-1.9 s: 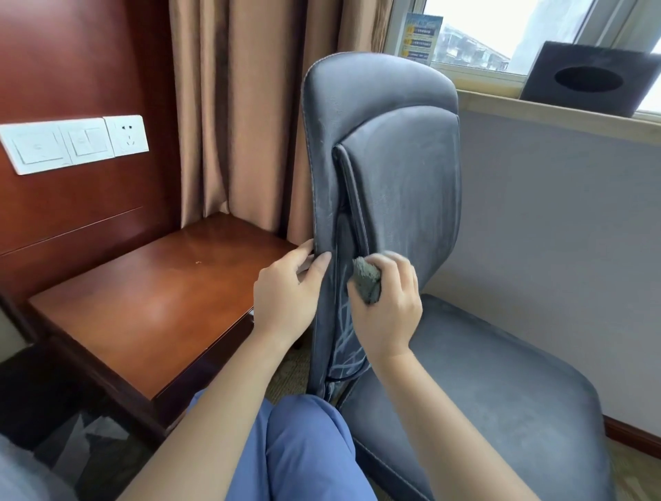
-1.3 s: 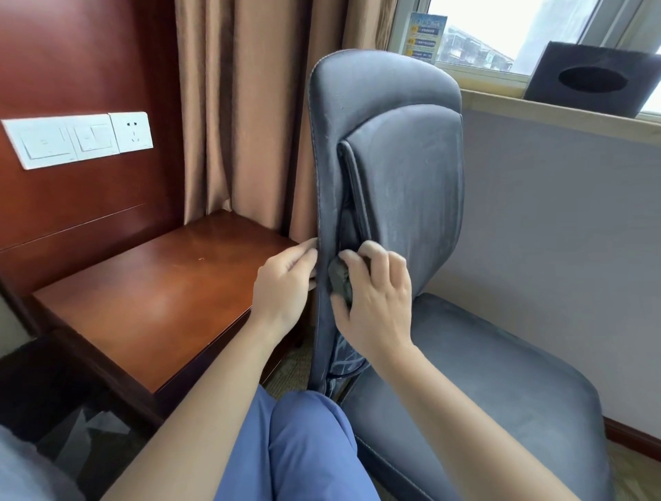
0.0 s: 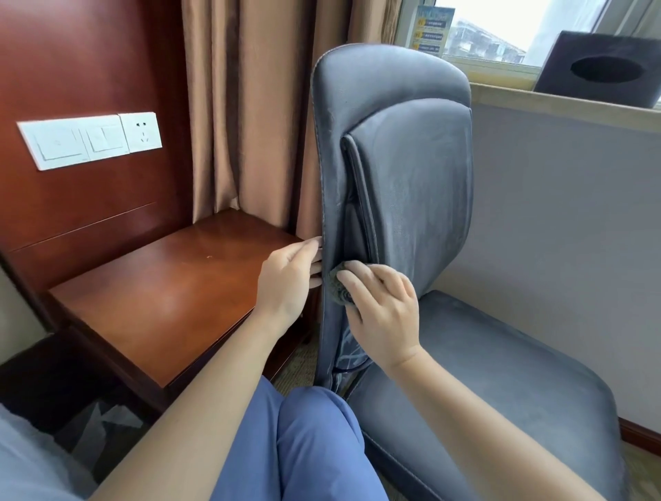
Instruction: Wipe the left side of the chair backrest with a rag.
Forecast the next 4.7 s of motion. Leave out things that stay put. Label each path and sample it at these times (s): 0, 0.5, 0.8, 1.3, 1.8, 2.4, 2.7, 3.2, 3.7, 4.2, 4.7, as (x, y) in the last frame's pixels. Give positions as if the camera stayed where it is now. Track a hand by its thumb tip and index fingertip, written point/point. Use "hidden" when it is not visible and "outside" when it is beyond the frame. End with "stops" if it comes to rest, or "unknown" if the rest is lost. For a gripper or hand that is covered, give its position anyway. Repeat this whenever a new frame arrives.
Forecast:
gray-green rag: (342, 286) (338, 277) (342, 197) (342, 185) (340, 235) (341, 218) (334, 296) (338, 240) (341, 212) (327, 293) (345, 318)
left hand: (312, 238)/(336, 236) (297, 225)/(332, 223) (299, 227)/(329, 230) (300, 230)/(329, 233) (301, 229)/(334, 233) (302, 230)/(330, 235) (303, 234)/(333, 236) (300, 232)/(330, 236) (303, 230)/(327, 235) (306, 249)/(328, 247) (323, 315)/(341, 304)
right hand: (363, 282)/(343, 271) (348, 269)/(334, 267) (370, 194)/(350, 177) (364, 193)/(353, 164) (356, 234)/(344, 220) (366, 214)/(349, 203) (360, 292)/(342, 276) (356, 237)/(343, 222) (358, 213)/(350, 195) (340, 294)/(329, 271) (353, 316)/(340, 289)

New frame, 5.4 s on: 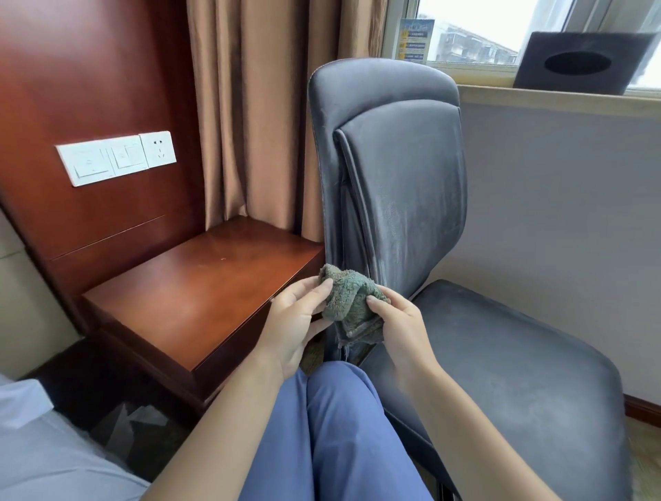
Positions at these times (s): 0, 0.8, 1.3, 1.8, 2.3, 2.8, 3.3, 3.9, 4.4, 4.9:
gray-green rag: (351, 301) (353, 312) (343, 324) (352, 324) (354, 312) (350, 317) (351, 307) (344, 191) (341, 236) (341, 191)
left hand: (333, 283)/(341, 279) (316, 274)/(323, 283) (337, 303)/(335, 294) (327, 291)/(324, 292) (326, 313)/(329, 293) (331, 310)/(321, 288) (339, 298)/(330, 254) (323, 235)/(327, 212) (312, 232)/(332, 219) (316, 235)/(336, 220)
right hand: (366, 301)/(352, 288) (368, 298)/(354, 294) (353, 308)/(348, 308) (367, 294)/(370, 305) (370, 318)/(372, 299) (357, 324)/(365, 323) (338, 285)/(342, 284) (347, 200)/(350, 188) (355, 254)/(350, 229) (353, 199)/(350, 190)

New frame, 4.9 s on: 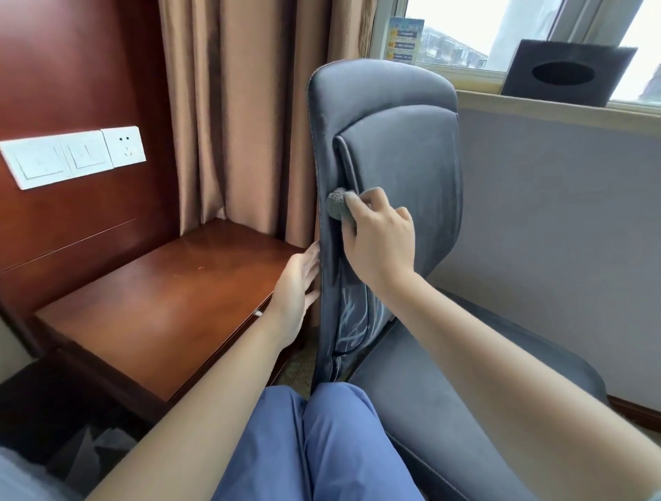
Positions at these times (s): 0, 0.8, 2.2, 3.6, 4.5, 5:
gray-green rag: (341, 206) (334, 229) (335, 260) hidden (332, 233) (320, 263)
left hand: (312, 254)/(333, 236) (309, 234)/(334, 233) (306, 240)/(333, 242) (308, 246)/(327, 245) (296, 244)/(326, 250) (290, 243)/(319, 248)
right hand: (354, 215)/(350, 205) (356, 240)/(352, 234) (365, 262)/(358, 258) (354, 308)/(352, 307) (353, 232)/(341, 223) (341, 257)/(329, 252)

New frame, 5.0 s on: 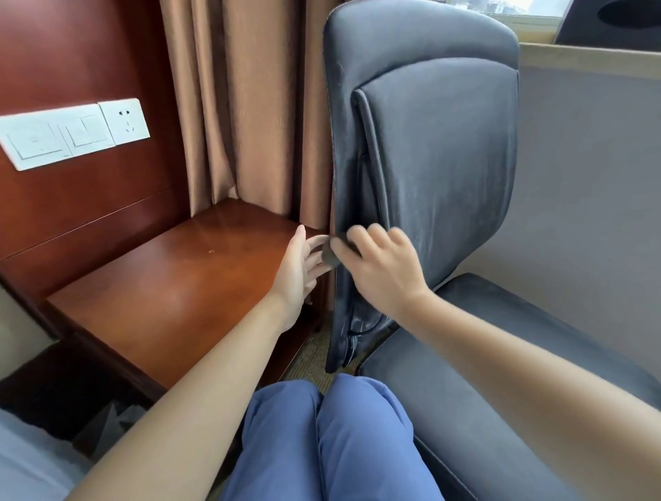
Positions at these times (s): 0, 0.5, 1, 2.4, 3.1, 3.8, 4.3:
gray-green rag: (334, 252) (337, 273) (362, 312) (378, 158) (380, 192) (393, 217) (395, 222)
left hand: (299, 228)/(333, 233) (302, 231)/(334, 236) (318, 240)/(346, 240) (337, 211)/(359, 215) (338, 216)/(362, 218) (343, 233)/(353, 228) (349, 229)/(341, 222)
right hand: (359, 245)/(344, 239) (361, 271)/(346, 263) (385, 310)/(368, 299) (385, 162)/(384, 137) (391, 197)/(387, 175) (400, 228)/(400, 209) (400, 234)/(396, 213)

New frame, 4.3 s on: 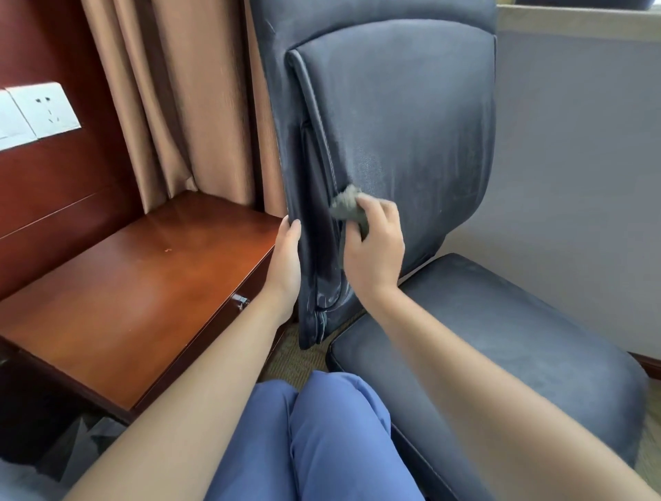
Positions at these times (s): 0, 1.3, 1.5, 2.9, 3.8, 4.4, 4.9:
gray-green rag: (349, 208) (331, 234) (327, 164) (341, 287) (340, 296) (325, 259) (314, 251)
left hand: (300, 218)/(296, 211) (299, 215)/(322, 214) (297, 216)/(320, 213) (280, 226)/(302, 226) (288, 224)/(305, 222) (269, 240)/(300, 245) (275, 238)/(302, 240)
right hand: (355, 220)/(350, 197) (330, 238)/(347, 216) (326, 170)/(354, 141) (330, 299)/(319, 282) (334, 313)/(324, 296) (312, 270)/(309, 263) (321, 322)/(325, 321)

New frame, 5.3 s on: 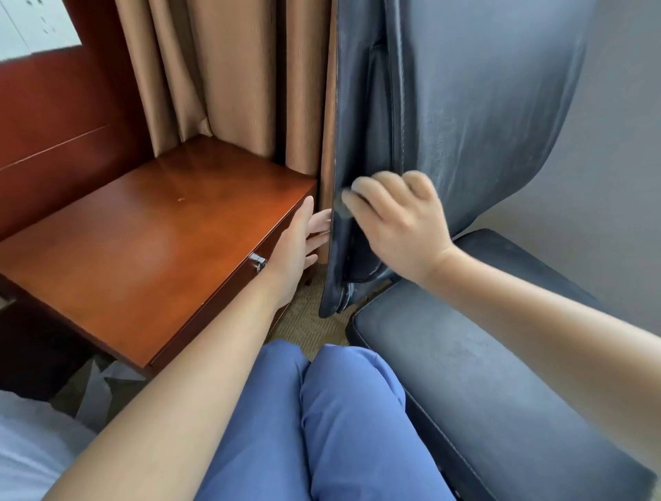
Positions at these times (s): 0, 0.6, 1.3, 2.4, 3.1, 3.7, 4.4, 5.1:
gray-green rag: (349, 204) (348, 230) (348, 254) (349, 213) (375, 241) (390, 167) (374, 219) (384, 209)
left hand: (308, 198)/(341, 207) (310, 205)/(338, 213) (312, 210)/(340, 214) (312, 204)/(340, 208) (333, 218)/(340, 209) (331, 220)/(334, 216) (332, 212)/(334, 208) (356, 177)/(359, 174)
right hand: (362, 191)/(358, 200) (348, 270)/(349, 269) (348, 267)/(346, 258) (361, 216)/(349, 207) (364, 258)/(360, 252) (381, 189)/(378, 194) (370, 240)/(372, 235) (396, 212)/(389, 203)

